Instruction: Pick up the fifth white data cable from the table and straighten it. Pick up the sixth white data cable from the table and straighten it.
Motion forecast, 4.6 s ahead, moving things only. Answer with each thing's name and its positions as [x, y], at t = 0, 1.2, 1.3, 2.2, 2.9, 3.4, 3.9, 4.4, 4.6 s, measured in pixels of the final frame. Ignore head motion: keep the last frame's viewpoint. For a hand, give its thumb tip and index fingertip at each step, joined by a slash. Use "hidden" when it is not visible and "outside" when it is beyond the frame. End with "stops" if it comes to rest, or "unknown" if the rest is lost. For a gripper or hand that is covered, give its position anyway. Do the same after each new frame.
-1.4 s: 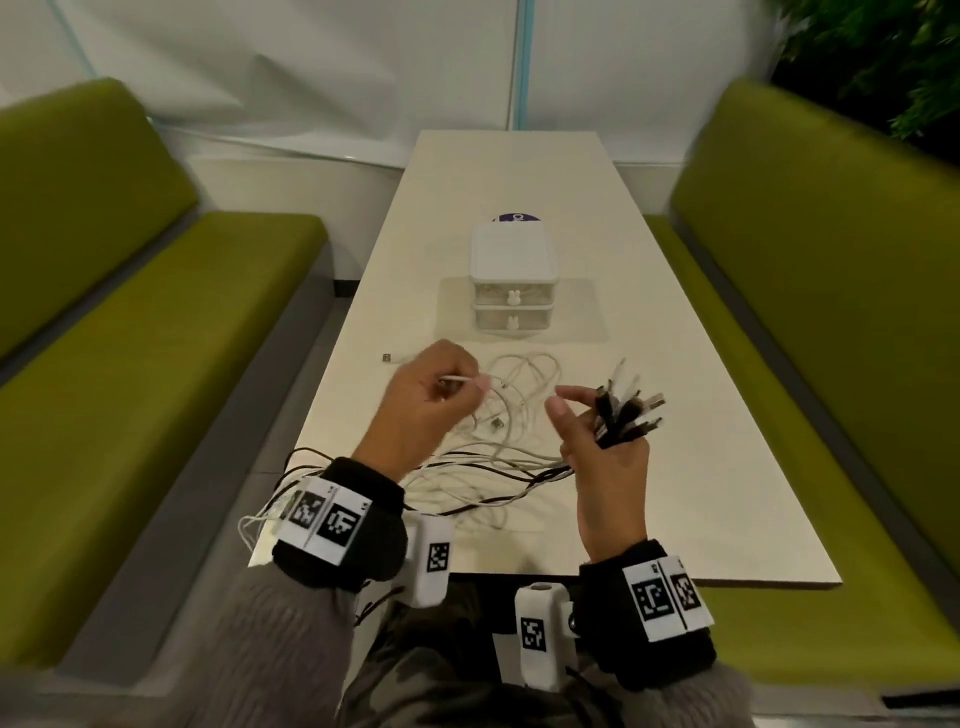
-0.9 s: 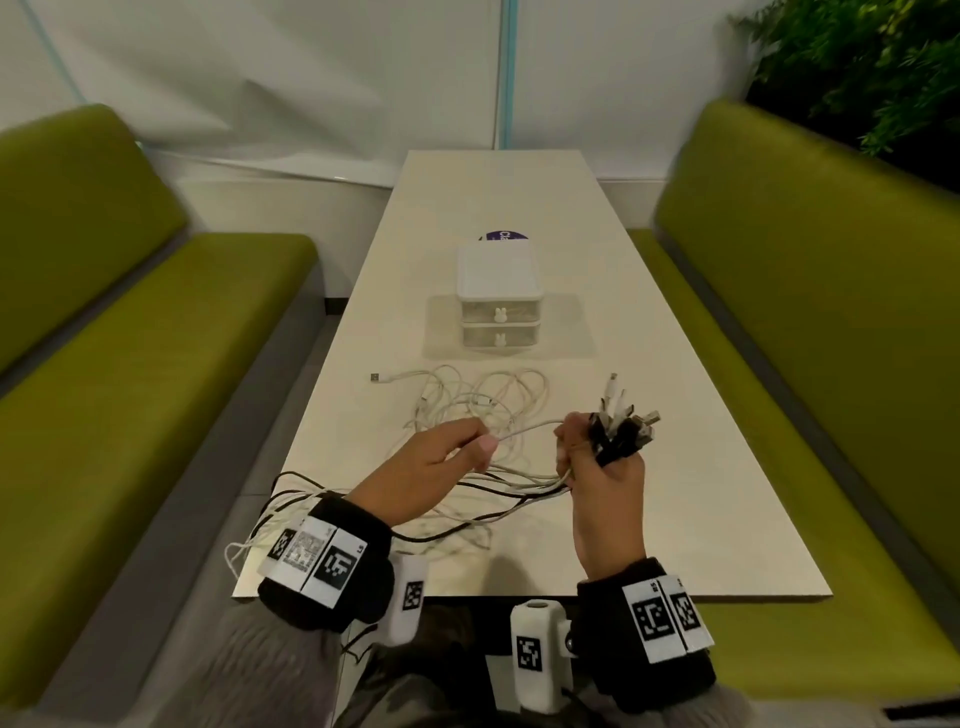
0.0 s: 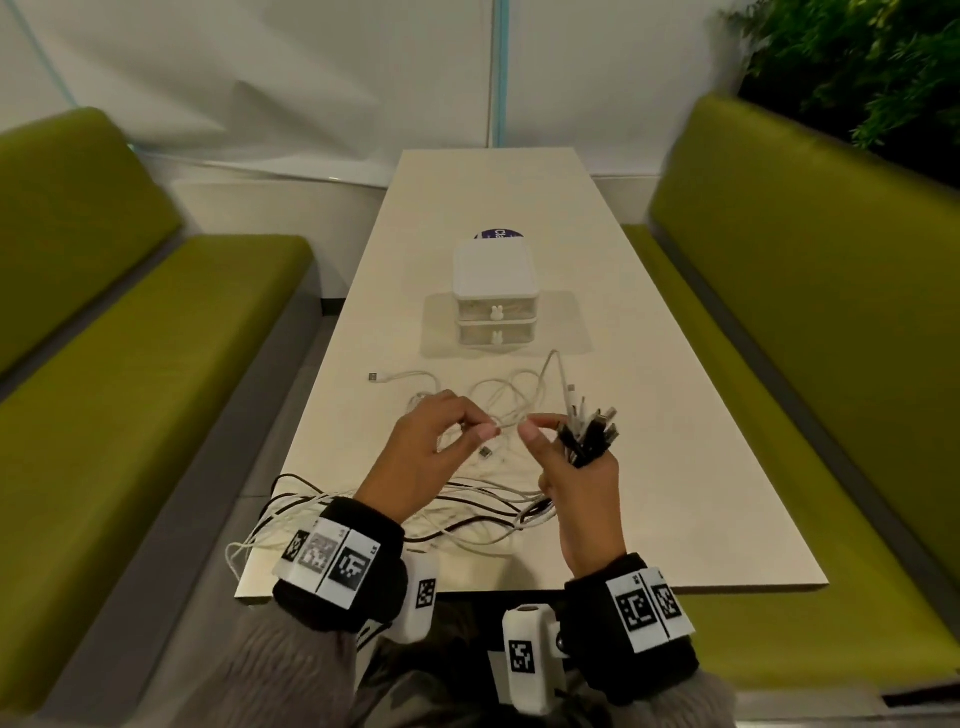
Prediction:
bundle of black and white data cables: [518, 513] [513, 516] [514, 519] [523, 508] [525, 512] [524, 501] [507, 510] [446, 539] [472, 556]
white data cable: [513, 425] [511, 407] [519, 396] [563, 395] [517, 413] [517, 384] [467, 401] [354, 517] hidden
left hand: [493, 427]/[493, 435] [494, 426]/[500, 426] [512, 440]/[519, 442] [468, 429]/[471, 427] [482, 421]/[476, 421] [456, 377]/[458, 359] [354, 372]/[368, 406] [260, 421]/[229, 401] [474, 489]/[467, 439]
right hand: [524, 426]/[529, 425] [522, 420]/[534, 424] [517, 420]/[523, 420] [571, 415]/[571, 433] [564, 424]/[568, 439] [579, 413]/[567, 421] [579, 407]/[548, 405] [508, 423]/[484, 452] [474, 444]/[459, 474]

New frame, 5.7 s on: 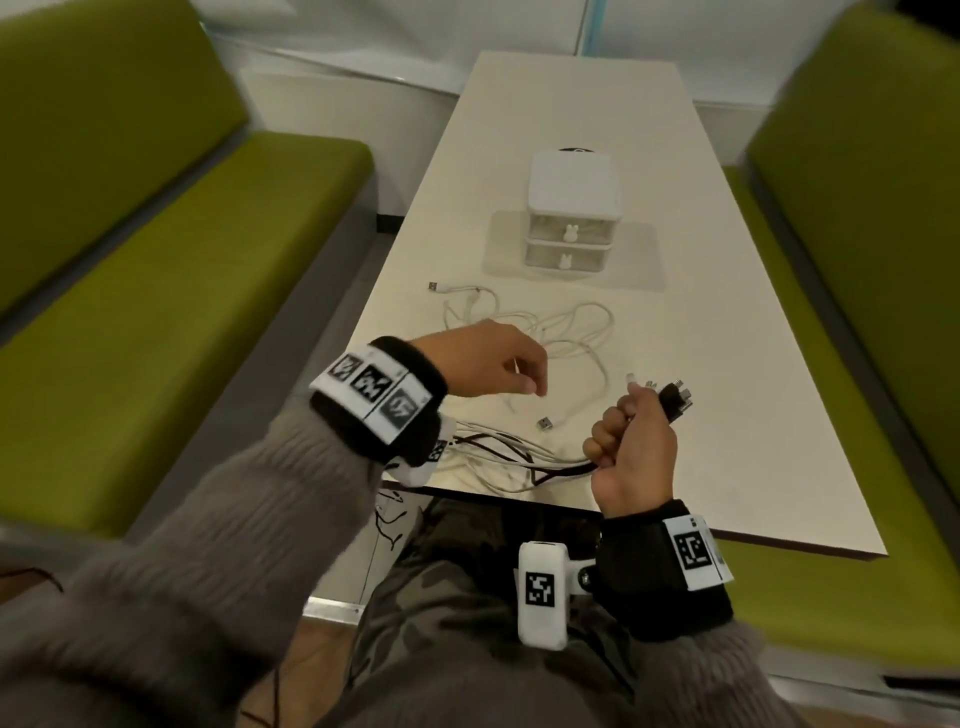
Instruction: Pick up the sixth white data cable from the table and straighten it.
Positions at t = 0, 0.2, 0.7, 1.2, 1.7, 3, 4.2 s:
bundle of black and white data cables: [547, 467] [558, 474] [561, 470] [569, 439] [568, 432] [576, 424] [566, 443]
white data cable: [570, 342] [570, 342] [594, 343] [614, 355] [617, 362] [563, 345] [571, 361]
left hand: [536, 380]/[545, 388] [561, 418]/[570, 422] [568, 378]/[579, 363] [609, 365]/[614, 346] [604, 373]/[607, 371] [546, 331]/[544, 343] [537, 368]/[533, 372]
right hand: [628, 388]/[637, 418] [631, 394]/[635, 421] [631, 389]/[634, 422] [597, 374]/[620, 368] [606, 364]/[610, 360] [686, 369]/[660, 372] [661, 360]/[658, 376]

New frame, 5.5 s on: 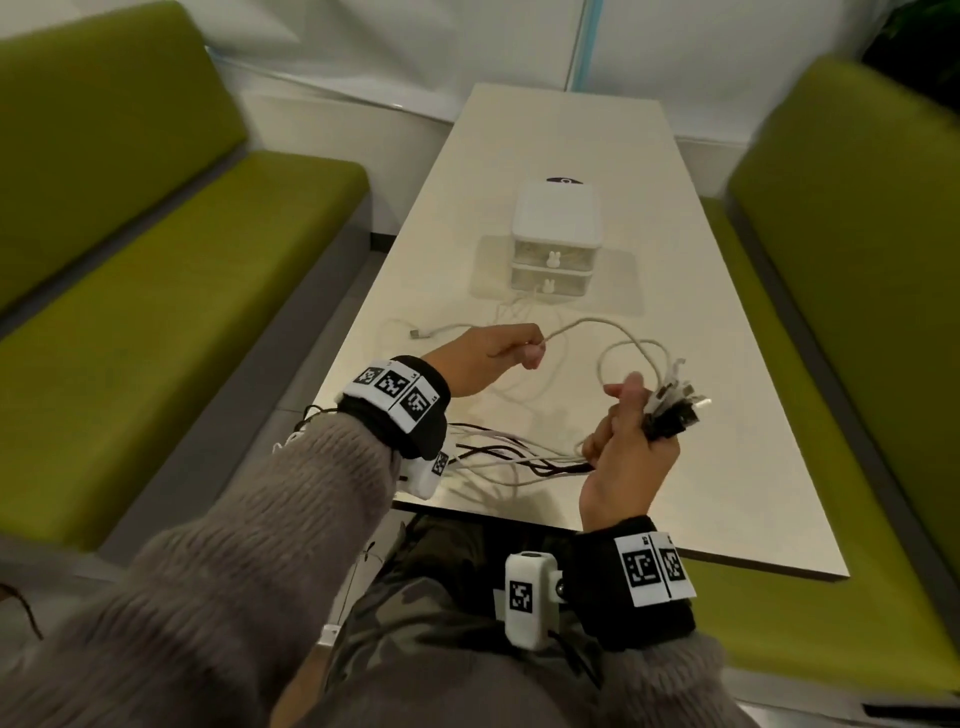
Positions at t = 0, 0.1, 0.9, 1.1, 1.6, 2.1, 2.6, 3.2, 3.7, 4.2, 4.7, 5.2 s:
bundle of black and white data cables: [540, 462] [537, 470] [552, 458] [558, 453] [549, 475] [524, 454] [506, 455] [622, 398] [515, 449] [528, 452] [526, 436] [552, 418]
white data cable: [578, 321] [585, 338] [600, 390] [567, 384] [579, 371] [514, 350] [309, 375] [484, 493] [432, 486] [465, 488] [473, 483] [479, 483]
white data cable: [458, 329] [458, 329] [458, 329] [458, 329] [458, 329] [458, 329] [458, 329] [458, 329] [458, 329] [513, 372] [506, 336] [591, 300]
left hand: [536, 349]/[533, 368] [560, 356]/[561, 371] [586, 391]/[584, 403] [521, 380]/[519, 392] [575, 356]/[599, 348] [467, 337]/[471, 346] [99, 357]/[102, 372] [609, 458]/[601, 366] [473, 430]/[466, 428] [446, 366]/[449, 352] [479, 284]/[479, 285] [588, 304]/[613, 297]
right hand: [638, 377]/[612, 394] [603, 371]/[594, 389] [626, 379]/[623, 380] [669, 381]/[667, 394] [585, 360]/[575, 388] [604, 374]/[595, 388] [607, 393]/[592, 383] [598, 377]/[582, 389] [622, 372]/[599, 402] [634, 377]/[611, 410] [607, 382]/[610, 377] [614, 347]/[588, 349]

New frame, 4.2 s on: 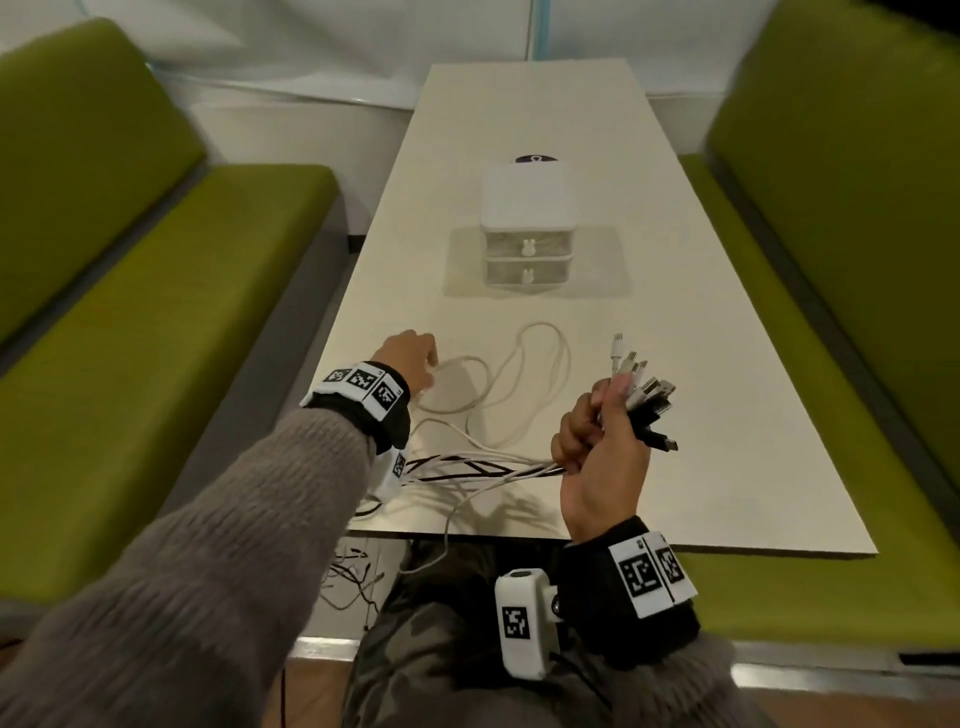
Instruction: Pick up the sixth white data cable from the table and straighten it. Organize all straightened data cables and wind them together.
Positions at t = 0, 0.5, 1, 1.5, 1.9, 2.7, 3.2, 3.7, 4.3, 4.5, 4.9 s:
bundle of black and white data cables: [518, 470] [514, 450] [540, 428] [535, 440] [527, 439] [515, 445] [479, 442] [528, 321] [402, 397] [342, 348] [366, 393]
white data cable: [453, 518] [464, 508] [470, 508] [477, 508] [482, 507] [486, 514] [469, 541] hidden hidden hidden hidden
white data cable: [495, 378] [473, 351] [555, 306] [576, 345] [497, 389] [499, 381] [359, 413] [289, 375] hidden hidden hidden
left hand: [429, 375]/[431, 359] [446, 289]/[447, 290] [564, 301]/[590, 289] [570, 345]/[567, 340] [459, 391]/[456, 418] [505, 381]/[489, 414] [276, 452]/[270, 481] [544, 412]/[489, 274] [300, 448]/[278, 472] [226, 357]/[205, 373] [363, 286]/[364, 250]
right hand: [623, 374]/[602, 413] [595, 380]/[597, 377] [599, 343]/[570, 348] [573, 346]/[570, 359] [646, 349]/[629, 361] [607, 333]/[586, 356] [618, 305]/[596, 333] [498, 281]/[503, 331] [493, 253]/[516, 318] [453, 261]/[477, 315] [393, 316]/[393, 348]

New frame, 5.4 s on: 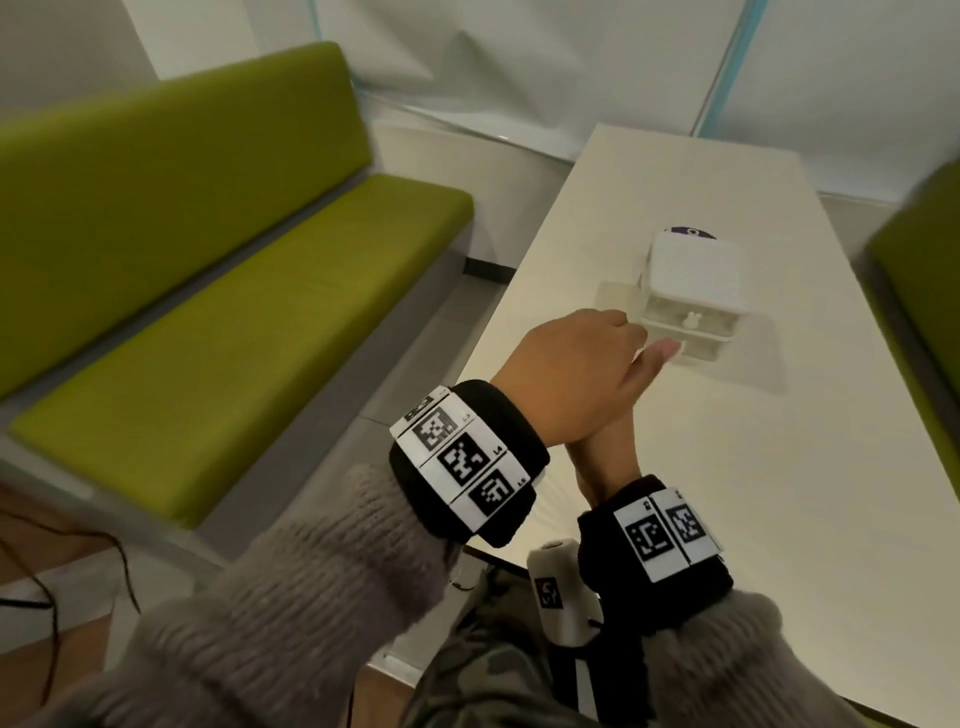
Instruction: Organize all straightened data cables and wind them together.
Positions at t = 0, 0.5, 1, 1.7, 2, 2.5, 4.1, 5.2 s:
bundle of black and white data cables: [501, 418] [460, 411] [375, 453] [332, 426] [334, 431] [362, 435] [456, 441] [381, 398]
left hand: [669, 342]/[628, 359] [575, 283]/[526, 329] [447, 290]/[410, 342] [320, 219]/[373, 290] [310, 200]/[385, 271] [352, 272]/[387, 250] [367, 526]/[324, 548] [435, 290]/[424, 318]

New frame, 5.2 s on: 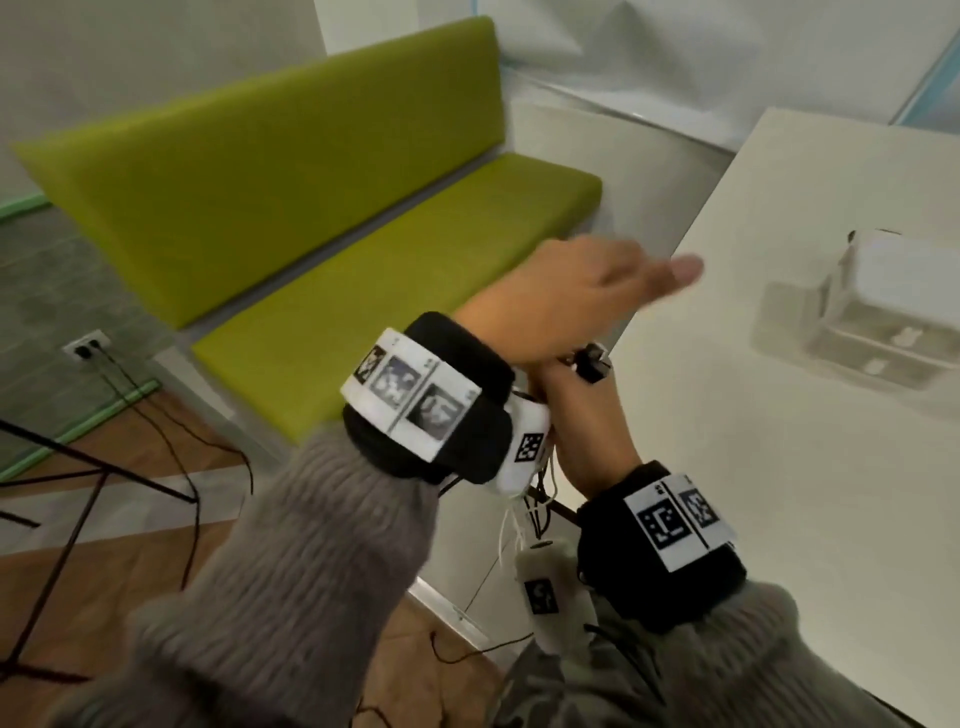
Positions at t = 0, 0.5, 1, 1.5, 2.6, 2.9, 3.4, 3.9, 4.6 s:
bundle of black and white data cables: [578, 368] [565, 450] [587, 431] [637, 448] [718, 477] [729, 474] [753, 482] [764, 443] [878, 481]
left hand: [694, 257]/[644, 290] [582, 320]/[572, 263] [604, 450]/[562, 477] [590, 467]/[552, 497] [715, 358]/[650, 399] [746, 363]/[656, 411] [773, 396]/[672, 420] [774, 345]/[683, 396] [861, 484]/[833, 445]
right hand: [518, 354]/[537, 384] [539, 347]/[577, 360] [552, 347]/[590, 381] [717, 309]/[758, 379] [678, 495]/[771, 510] [687, 501]/[773, 534] [703, 503]/[747, 532] [726, 467]/[710, 488] [801, 482]/[832, 520]

